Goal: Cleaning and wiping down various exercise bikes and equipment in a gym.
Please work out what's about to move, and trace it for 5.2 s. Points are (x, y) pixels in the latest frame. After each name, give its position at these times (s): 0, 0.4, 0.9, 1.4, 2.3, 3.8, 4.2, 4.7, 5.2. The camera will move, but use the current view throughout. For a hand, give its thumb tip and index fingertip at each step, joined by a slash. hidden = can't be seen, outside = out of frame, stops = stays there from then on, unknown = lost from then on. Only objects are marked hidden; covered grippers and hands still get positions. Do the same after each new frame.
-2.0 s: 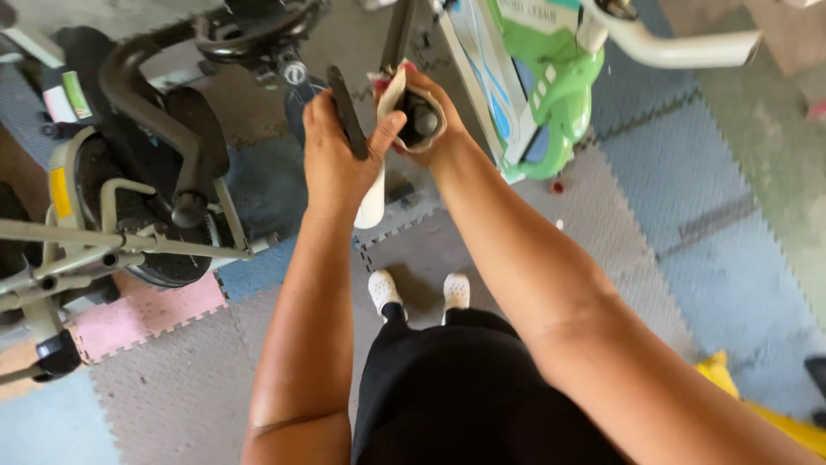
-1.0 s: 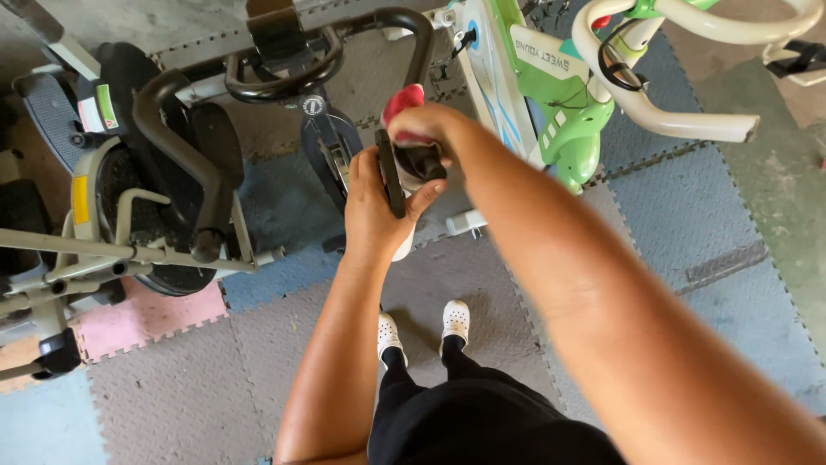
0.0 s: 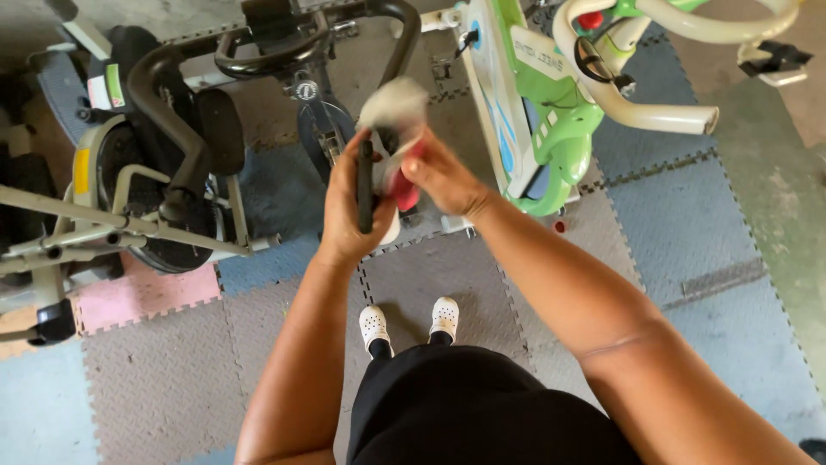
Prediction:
white spray bottle with black trigger: (382, 217) (382, 215) (382, 210) (355, 181) (341, 128) (305, 279) (334, 258) (359, 231) (323, 198)
red and black cleaning cloth: (398, 139) (372, 100) (379, 98) (390, 23) outside (375, 156) (394, 230) (383, 262) (366, 148)
left hand: (383, 196)/(364, 130) (379, 206)/(369, 154) (375, 190)/(364, 151) (354, 163)/(360, 125) (372, 83)/(339, 62) (308, 245)/(282, 218) (342, 228)/(316, 199) (367, 197)/(338, 157) (334, 162)/(312, 139)
right hand: (403, 164)/(395, 157) (367, 97)/(361, 81) (372, 114)/(347, 98) (367, 59)/(354, 58) outside (395, 104)/(364, 113) (416, 201)/(389, 198) (385, 218)/(367, 231) (373, 131)/(371, 143)

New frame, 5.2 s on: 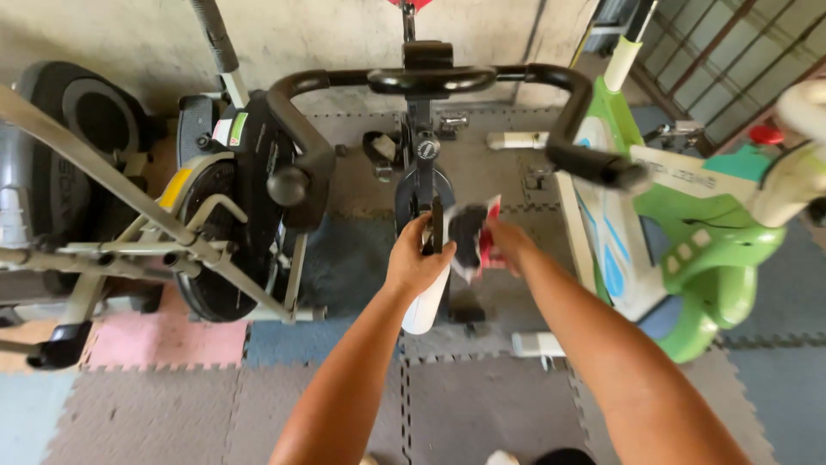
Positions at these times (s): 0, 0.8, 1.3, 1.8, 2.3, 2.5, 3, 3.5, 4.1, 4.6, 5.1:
white spray bottle with black trigger: (427, 287) (420, 245) (418, 240) (406, 257) (405, 265) (407, 267) (412, 277) (414, 286) (419, 303) (421, 280) (417, 282)
red and black cleaning cloth: (474, 238) (436, 142) (485, 208) (439, 164) (436, 200) (427, 176) (425, 181) (446, 198) (447, 231) (441, 201) (424, 201)
left hand: (451, 245)/(429, 215) (433, 215)/(429, 196) (433, 208)/(430, 194) (417, 224)/(411, 208) (419, 236)/(409, 215) (421, 236)/(414, 216) (429, 245)/(423, 226) (433, 254)/(426, 234) (437, 272)/(435, 258) (431, 246)/(427, 230) (427, 249)/(423, 233)
right hand: (486, 220)/(480, 233) (432, 174)/(424, 143) (492, 201)/(484, 202) (446, 196)/(425, 171) (438, 225)/(430, 202) (423, 197)/(418, 171) (414, 201)/(415, 175) (452, 213)/(442, 195) (445, 247)/(441, 231) (442, 213)/(434, 206) (437, 218)/(429, 213)

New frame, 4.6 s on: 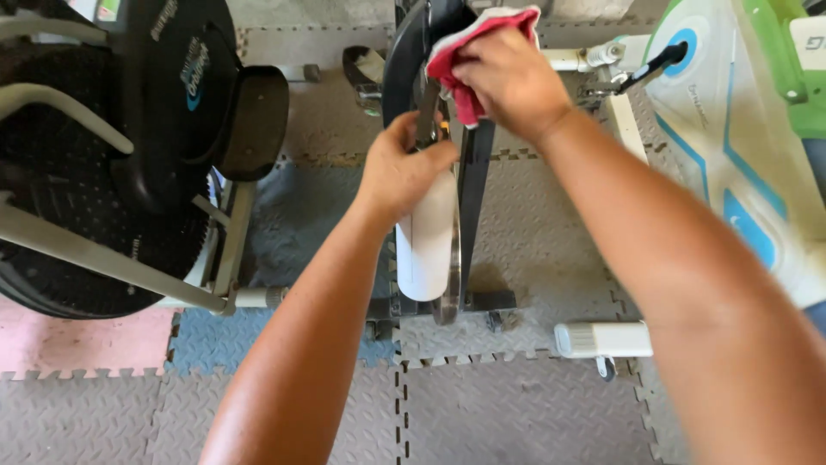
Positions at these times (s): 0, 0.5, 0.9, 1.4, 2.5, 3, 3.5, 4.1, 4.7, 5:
white spray bottle with black trigger: (426, 222) (418, 227) (391, 250) (389, 271) (397, 288) (409, 359) (401, 444) outside (378, 391) (352, 463)
red and black cleaning cloth: (471, 52) (433, 71) (407, 121) (388, 139) (439, 159) (440, 192) (434, 256) (428, 320) (386, 183) (396, 173)
left hand: (449, 147)/(440, 121) (441, 154)/(432, 128) (411, 185)/(401, 160) (404, 211)/(391, 188) (415, 226)/(406, 200) (431, 307)/(426, 273) (428, 384)/(418, 334) (428, 417)/(412, 372) (408, 322)/(383, 261) (382, 389)/(372, 332)
right hand: (472, 83)/(457, 64) (457, 107)/(443, 97) (426, 127)/(408, 119) (397, 160)/(393, 153) (425, 204)/(431, 169) (436, 252)/(432, 202) unknown

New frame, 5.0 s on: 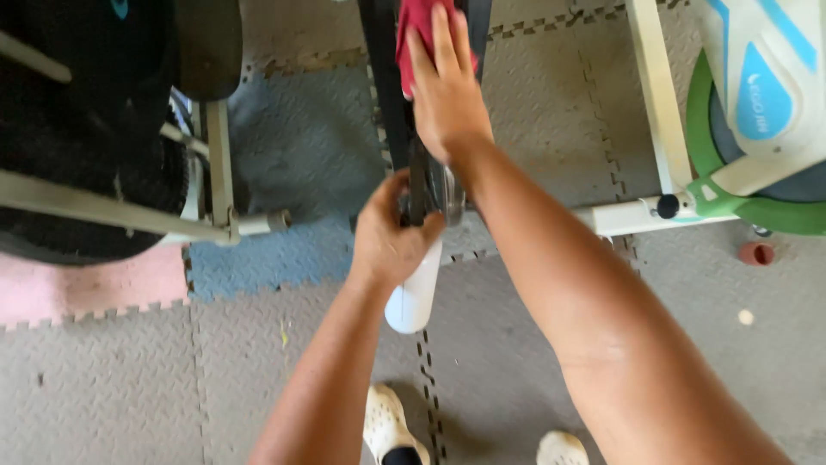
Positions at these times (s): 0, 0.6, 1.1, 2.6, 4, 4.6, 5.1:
white spray bottle with black trigger: (416, 269) (372, 450) hidden hidden hidden hidden hidden
red and black cleaning cloth: (429, 39) (412, 261) hidden hidden hidden hidden hidden
left hand: (435, 215)/(420, 178) (399, 358)/(378, 314) unknown
right hand: (419, 91)/(411, 35) (427, 264)/(430, 233) unknown

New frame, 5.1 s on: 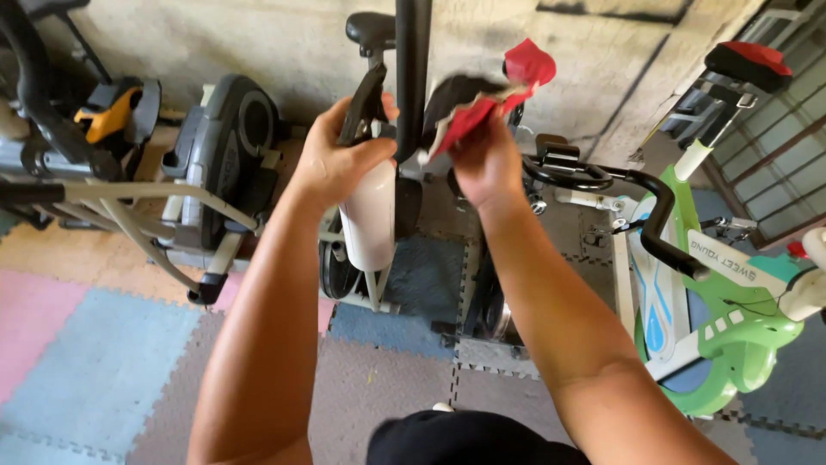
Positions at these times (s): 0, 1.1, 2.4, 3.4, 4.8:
white spray bottle with black trigger: (369, 196) (355, 172) (342, 204) (378, 211) (369, 225)
red and black cleaning cloth: (471, 114) (408, 67) (460, 72) (430, 49) (419, 103)
left hand: (390, 144)/(390, 103) (375, 113)/(371, 78) (368, 160)/(374, 123) (387, 164)/(379, 131) (387, 178)/(379, 144)
right hand: (497, 112)/(476, 101) (403, 79)/(443, 40) (468, 36)/(472, 53) (441, 5)/(411, 24) (404, 87)/(405, 71)

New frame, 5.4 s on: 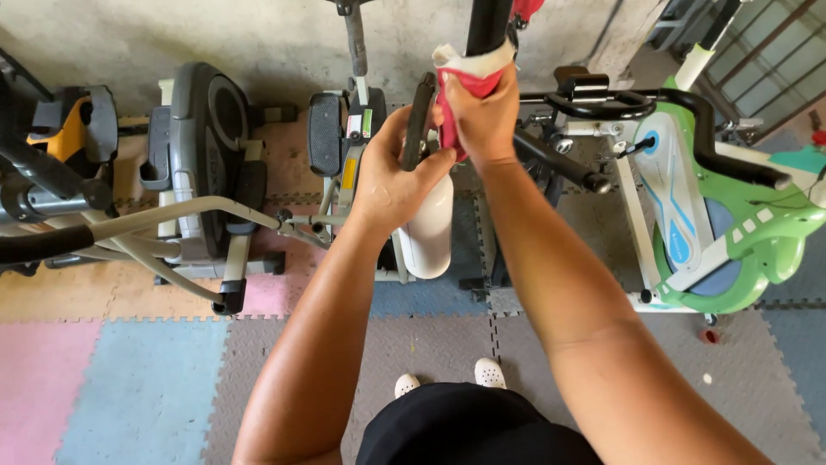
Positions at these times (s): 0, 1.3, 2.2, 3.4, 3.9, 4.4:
white spray bottle with black trigger: (426, 209) (461, 261) (443, 209) (455, 187) (431, 186) (422, 194)
red and black cleaning cloth: (470, 85) (538, 176) (494, 75) hidden (466, 96) (478, 102)
left hand: (450, 152)/(436, 116) (482, 219)/(486, 185) (480, 185)/(484, 150) (477, 164)/(475, 131) (455, 178)/(457, 120) (452, 181)/(460, 142)
right hand: (455, 77)/(472, 53) (557, 159)/(534, 142) (508, 114)/(479, 79) unknown

